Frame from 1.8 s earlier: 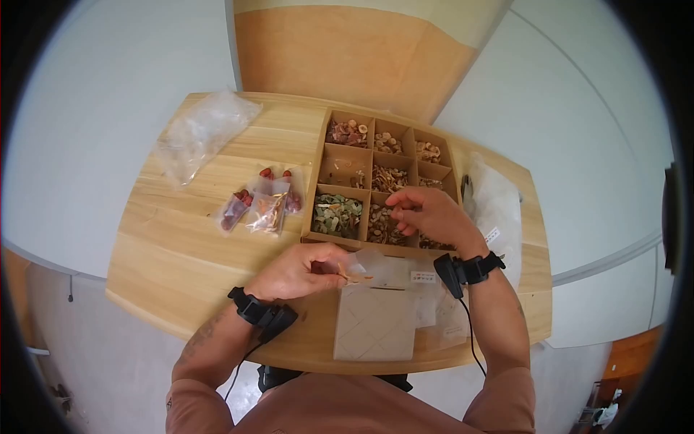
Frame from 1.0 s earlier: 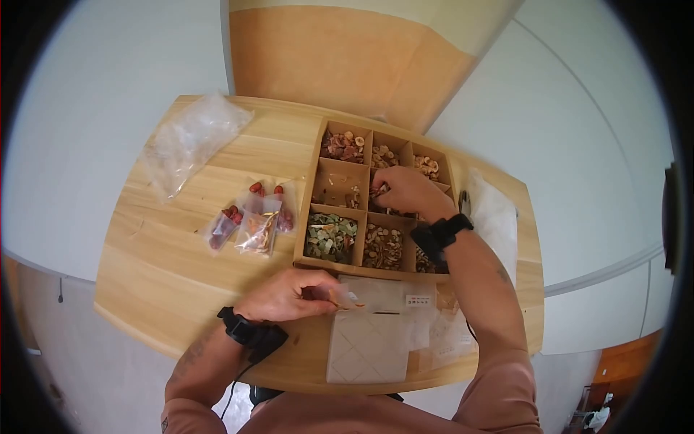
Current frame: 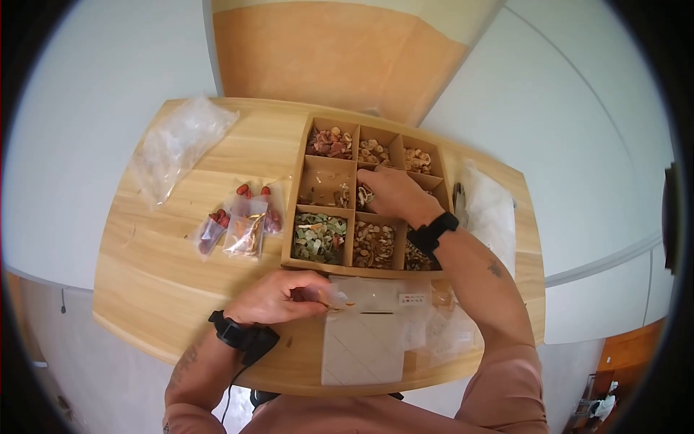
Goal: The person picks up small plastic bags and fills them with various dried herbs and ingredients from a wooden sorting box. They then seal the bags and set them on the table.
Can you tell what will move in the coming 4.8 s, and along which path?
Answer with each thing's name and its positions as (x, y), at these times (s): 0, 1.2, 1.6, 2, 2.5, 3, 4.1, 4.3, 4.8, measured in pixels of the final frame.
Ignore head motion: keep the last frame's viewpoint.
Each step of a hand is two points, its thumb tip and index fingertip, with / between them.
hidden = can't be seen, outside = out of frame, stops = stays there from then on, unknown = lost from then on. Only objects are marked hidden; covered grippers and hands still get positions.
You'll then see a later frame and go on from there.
bunch of dried orange peel strips: hidden hidden hidden hidden hidden hidden (379, 221) (356, 275) (346, 283)
right hand: (374, 201)/(362, 181) (382, 180)/(379, 167) (388, 183)/(382, 165) (382, 196)/(370, 179) (372, 180)/(371, 169) (363, 194)/(360, 182) (389, 223)/(389, 220) (370, 277)/(365, 272) (361, 285)/(357, 281)

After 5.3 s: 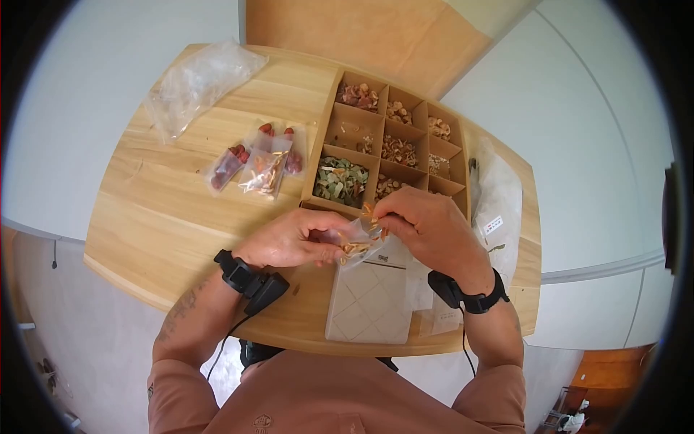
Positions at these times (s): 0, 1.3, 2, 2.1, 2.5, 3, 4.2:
small clear zip bag: (359, 242) (356, 246) (352, 250) (352, 251) (348, 251) (344, 255) (339, 258)
bunch of dried orange peel strips: (372, 219) (371, 228) (362, 241) (360, 241) (358, 245) (351, 244) (335, 248)
right hand: (387, 219)/(382, 214) (373, 241)/(368, 215) (373, 240)/(367, 232) (370, 241)/(364, 234) (363, 251)/(356, 240) (361, 248)/(357, 238) (354, 251)/(347, 243)

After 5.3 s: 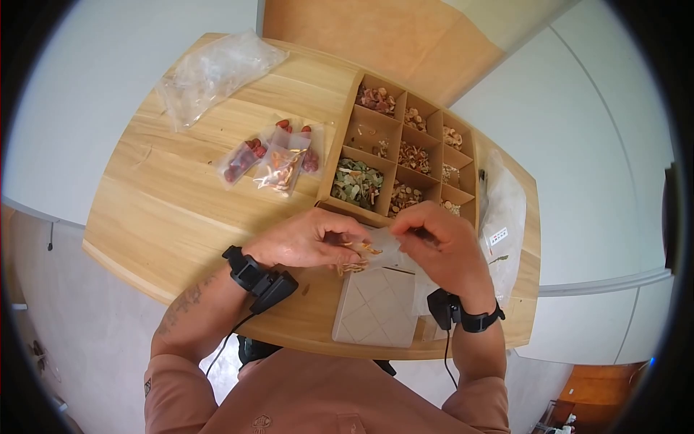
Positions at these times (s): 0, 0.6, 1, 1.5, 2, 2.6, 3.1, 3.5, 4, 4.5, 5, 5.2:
right hand: (402, 237)/(397, 228) (407, 216)/(403, 206) (397, 206)/(392, 189) (405, 198)/(401, 189) (394, 200)/(393, 192) (383, 204)/(381, 198) (379, 206)/(377, 199) (371, 203)/(368, 189) (368, 191)/(364, 182) (388, 173)/(383, 167) (375, 185)/(367, 164) (358, 196)/(343, 170)

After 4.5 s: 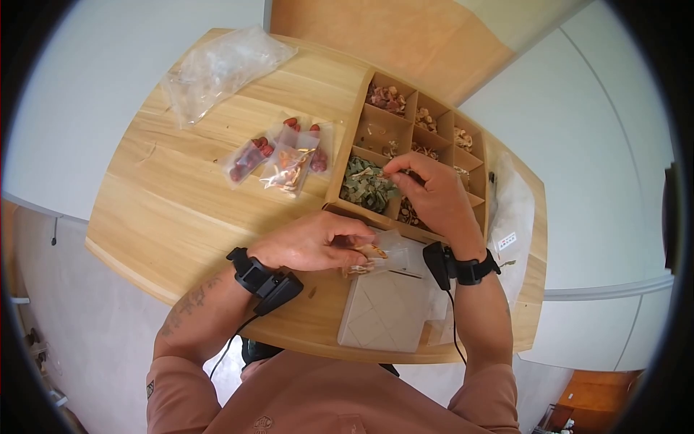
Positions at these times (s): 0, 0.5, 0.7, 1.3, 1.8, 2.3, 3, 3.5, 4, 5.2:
right hand: (399, 176)/(394, 170) (385, 188)/(377, 165) (367, 198)/(352, 172) (396, 176)/(391, 159) (390, 175)/(386, 159) (394, 181)/(383, 163) (381, 182)/(373, 177) (383, 189)/(383, 183) (384, 193)/(383, 187) (402, 185)/(389, 175)

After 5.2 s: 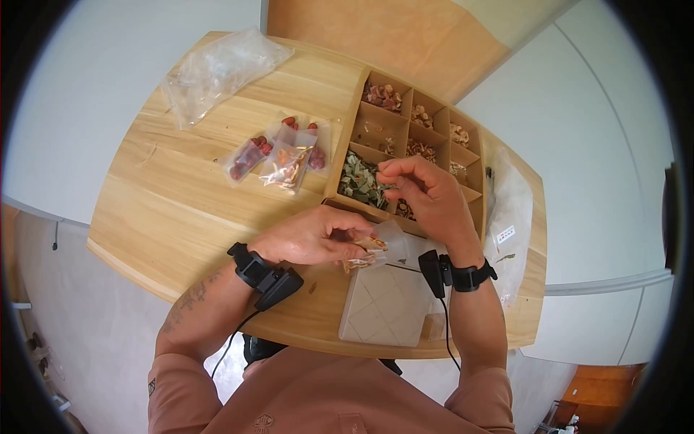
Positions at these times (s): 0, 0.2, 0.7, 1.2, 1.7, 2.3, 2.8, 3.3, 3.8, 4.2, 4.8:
small clear zip bag: (374, 245) (374, 245) (376, 245) (389, 250) (379, 277) (280, 212) (248, 180) (255, 173) stops
bunch of dried orange peel strips: (371, 244) (372, 244) (374, 240) (393, 249) (383, 277) (272, 217) (246, 188) (255, 180) stops
left hand: (365, 257)/(373, 239) (365, 255)/(373, 239) (364, 255)/(379, 231) (368, 262)/(387, 230) (374, 288)/(380, 268) (259, 216)/(264, 210) (234, 171)/(238, 174) (241, 168)/(243, 170) (242, 164)/(246, 166) (230, 158)/(228, 159) (219, 158)/(221, 157)
right hand: (399, 179)/(386, 169) (393, 188)/(385, 174) (402, 221)/(399, 203) (420, 237)/(418, 230) (407, 270)/(406, 263) (386, 290)/(385, 276) (409, 310)/(408, 303) (422, 324)/(419, 319) (420, 321)/(419, 317) (420, 327)/(420, 321) (477, 323)/(479, 319)

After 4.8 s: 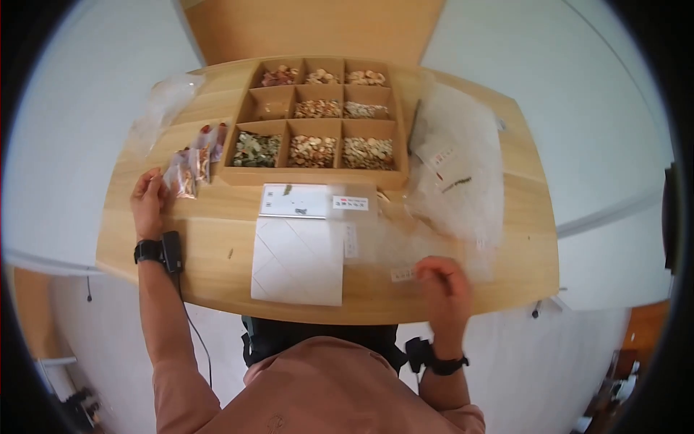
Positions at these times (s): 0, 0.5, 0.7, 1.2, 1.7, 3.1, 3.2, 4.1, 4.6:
small clear zip bag with white label: (367, 242) (367, 242) (366, 246) (380, 241) (308, 271) (281, 345) (278, 345) (250, 274) (274, 281)
left hand: (158, 173)/(161, 172) (157, 172)/(161, 171) (154, 175)/(159, 173) (137, 183)/(141, 176) (268, 296)/(272, 277) (267, 360)/(271, 341) (268, 357)/(275, 339) (235, 262)/(245, 232) (273, 268)/(289, 235)
right hand: (422, 270)/(422, 264) (373, 289)/(389, 253) (357, 276)/(362, 240) (402, 271)/(398, 263) (325, 306)/(322, 297) (295, 372)/(289, 365) (292, 369)/(287, 363) (259, 287)/(256, 289) (293, 285)/(293, 286)

